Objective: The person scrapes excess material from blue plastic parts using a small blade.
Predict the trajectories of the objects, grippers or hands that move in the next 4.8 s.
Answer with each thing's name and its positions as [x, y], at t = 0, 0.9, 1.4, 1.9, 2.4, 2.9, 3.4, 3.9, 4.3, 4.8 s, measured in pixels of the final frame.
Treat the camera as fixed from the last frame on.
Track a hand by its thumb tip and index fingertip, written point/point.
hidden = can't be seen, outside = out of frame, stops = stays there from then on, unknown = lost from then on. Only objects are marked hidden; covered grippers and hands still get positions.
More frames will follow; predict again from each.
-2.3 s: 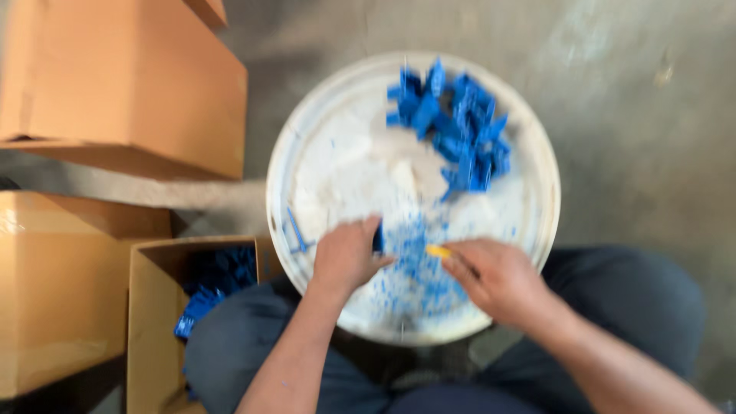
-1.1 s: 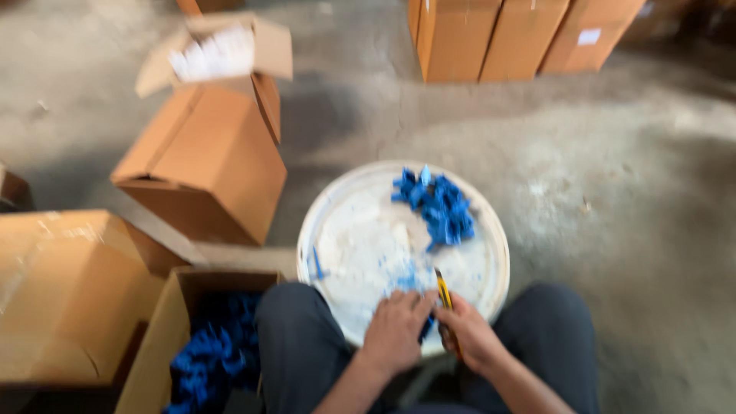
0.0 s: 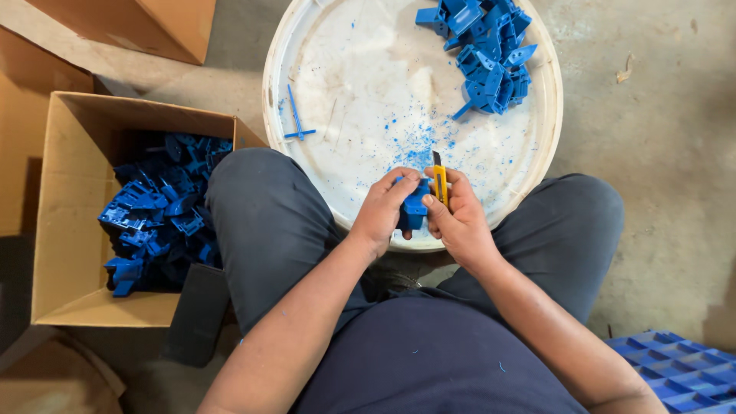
yellow utility knife: [440, 184] [416, 202] [433, 193] [434, 201] [444, 191] [432, 207] [424, 215] [433, 203] [432, 207] [431, 210]
blue plastic part: [413, 205] [364, 190] [357, 180] [362, 186] [363, 195] [367, 204] [365, 203] [364, 207] stops
left hand: [412, 175]/[421, 181] [398, 182]/[399, 157] [392, 170]/[382, 157] [400, 174]/[392, 156] [388, 167]/[389, 170] [394, 172]/[388, 189] [391, 170]/[391, 181] [394, 172]/[403, 183] stops
right hand: [426, 199]/[431, 172] [421, 208]/[413, 205] [435, 200]/[431, 185] [413, 211]/[419, 187] [419, 207]/[434, 189] [410, 212]/[437, 214] [404, 221]/[429, 224] [410, 215]/[431, 212] [409, 212]/[430, 215] [409, 212]/[424, 219]

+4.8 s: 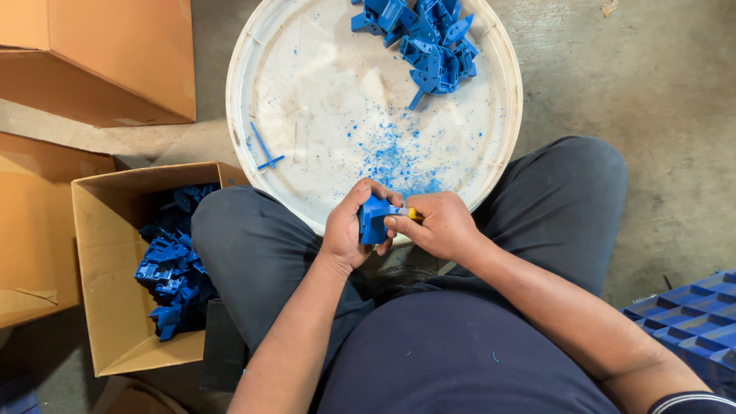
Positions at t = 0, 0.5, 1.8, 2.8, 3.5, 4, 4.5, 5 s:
yellow utility knife: [409, 213] [412, 212] [429, 135] [390, 130] [388, 147] [389, 145] [385, 157] [391, 155]
blue plastic part: [373, 221] [355, 219] [180, 252] stops
blue plastic part: hidden hidden [405, 114] [373, 150] [368, 163] [371, 163] [369, 166] [379, 163]
left hand: [364, 186]/[378, 196] [340, 193]/[353, 192] [389, 141]/[380, 119] [367, 144]/[377, 130] [363, 124]/[368, 130] [364, 129]/[368, 132] [365, 129]/[366, 134] [370, 135]/[368, 134]
right hand: [387, 221]/[406, 223] [393, 224]/[414, 220] [410, 141]/[421, 134] [394, 135]/[384, 127] [369, 193]/[384, 146] [367, 190]/[386, 146] [364, 192]/[389, 158] [372, 189]/[395, 178]

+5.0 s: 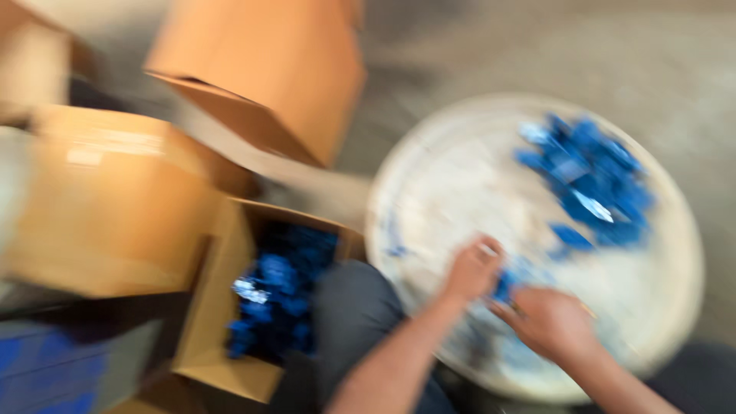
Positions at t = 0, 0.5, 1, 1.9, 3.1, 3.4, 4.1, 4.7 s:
yellow utility knife: [528, 291] [531, 289] [526, 305] [553, 290] [539, 292] [538, 295] [534, 300] [540, 291]
blue plastic part: [504, 285] [518, 298] [507, 297] [513, 294] [514, 295] [512, 297] [513, 299] [510, 289]
left hand: [505, 256]/[501, 253] [513, 266]/[505, 265] [509, 267]/[508, 272] [510, 262]/[514, 286] [508, 265]/[519, 284] [507, 264]/[518, 285] [513, 266]/[515, 287] [497, 257]/[504, 277]
right hand: [493, 311]/[519, 310] [501, 321]/[524, 286] [493, 320]/[529, 313] [527, 294]/[530, 287] [506, 313]/[536, 295] [506, 313]/[537, 299] [505, 310]/[538, 308] [509, 308]/[535, 293]

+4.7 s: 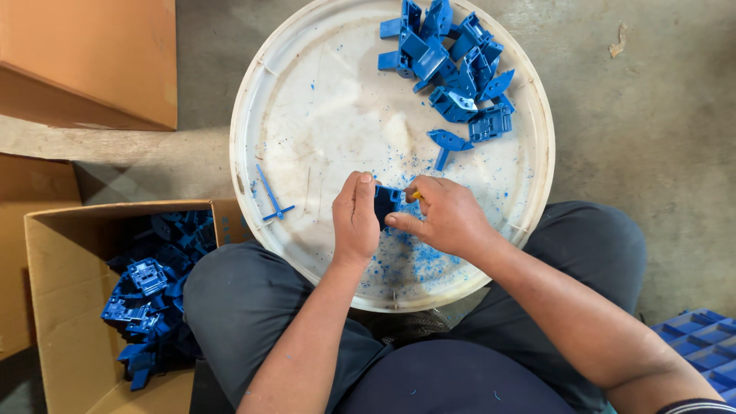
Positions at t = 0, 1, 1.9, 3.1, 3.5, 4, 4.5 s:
yellow utility knife: [415, 195] [409, 214] [414, 199] [409, 196] [408, 200] stops
blue plastic part: [386, 205] [393, 201] [385, 190] [384, 207] stops
left hand: [364, 175]/[378, 193] [374, 175]/[378, 195] [385, 190]/[379, 184] [378, 174]/[380, 193] stops
right hand: [390, 224]/[412, 199] [388, 222]/[416, 216] [387, 214]/[421, 213] [384, 246]/[407, 198] [384, 250]/[409, 204] stops

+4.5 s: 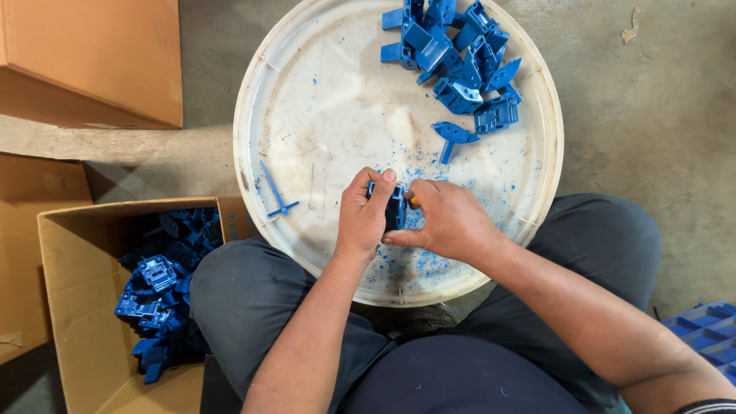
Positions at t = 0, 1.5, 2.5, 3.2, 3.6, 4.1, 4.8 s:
yellow utility knife: [413, 200] [411, 211] [410, 199] [410, 209] [412, 215] [413, 200] [408, 202]
blue plastic part: [392, 207] [392, 202] [392, 204] [390, 202] [388, 202] [371, 191] [383, 192]
left hand: [389, 174]/[387, 194] [387, 169]/[384, 192] [385, 165]/[383, 191] [383, 164]/[380, 190] [376, 161]/[377, 189] [340, 163]/[347, 171] [347, 171]/[358, 175]
right hand: [388, 243]/[419, 205] [387, 236]/[414, 211] [385, 249]/[416, 202] [383, 240]/[416, 211] [382, 238]/[416, 218] [381, 229]/[412, 213] [383, 213]/[414, 214]

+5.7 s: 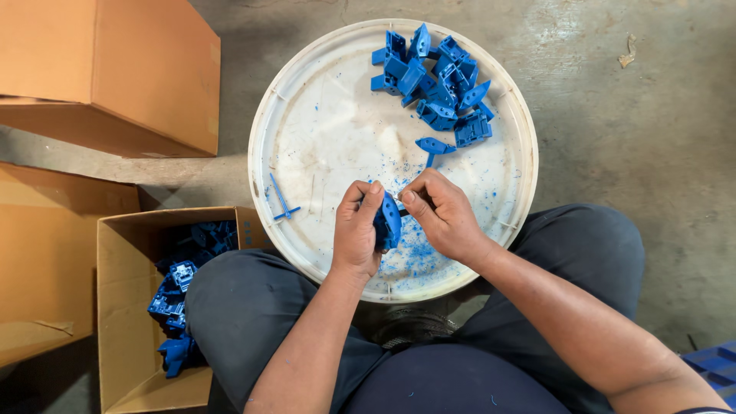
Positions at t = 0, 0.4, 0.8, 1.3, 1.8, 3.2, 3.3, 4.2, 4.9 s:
yellow utility knife: [412, 207] [409, 206] [405, 210] [401, 215] [401, 213] [410, 231] [409, 230] [413, 215] [405, 212]
blue plastic part: [386, 222] [388, 224] [372, 210] [376, 208] [377, 208] [381, 217] [380, 216] [384, 207] [385, 221]
left hand: [377, 184]/[378, 201] [379, 185]/[378, 202] [352, 174]/[354, 196] [358, 175]/[362, 193] [359, 174]/[362, 196] [375, 178]/[369, 204] [372, 177]/[369, 202] [372, 178]/[376, 184] [382, 183]/[384, 187]
right hand: [405, 196]/[407, 199] [400, 203]/[408, 202] [391, 237]/[399, 232] [378, 238]/[399, 218] [379, 237]/[398, 211] [384, 252]/[412, 235] [383, 251]/[411, 236] [389, 227]/[403, 218] [379, 257]/[401, 213]

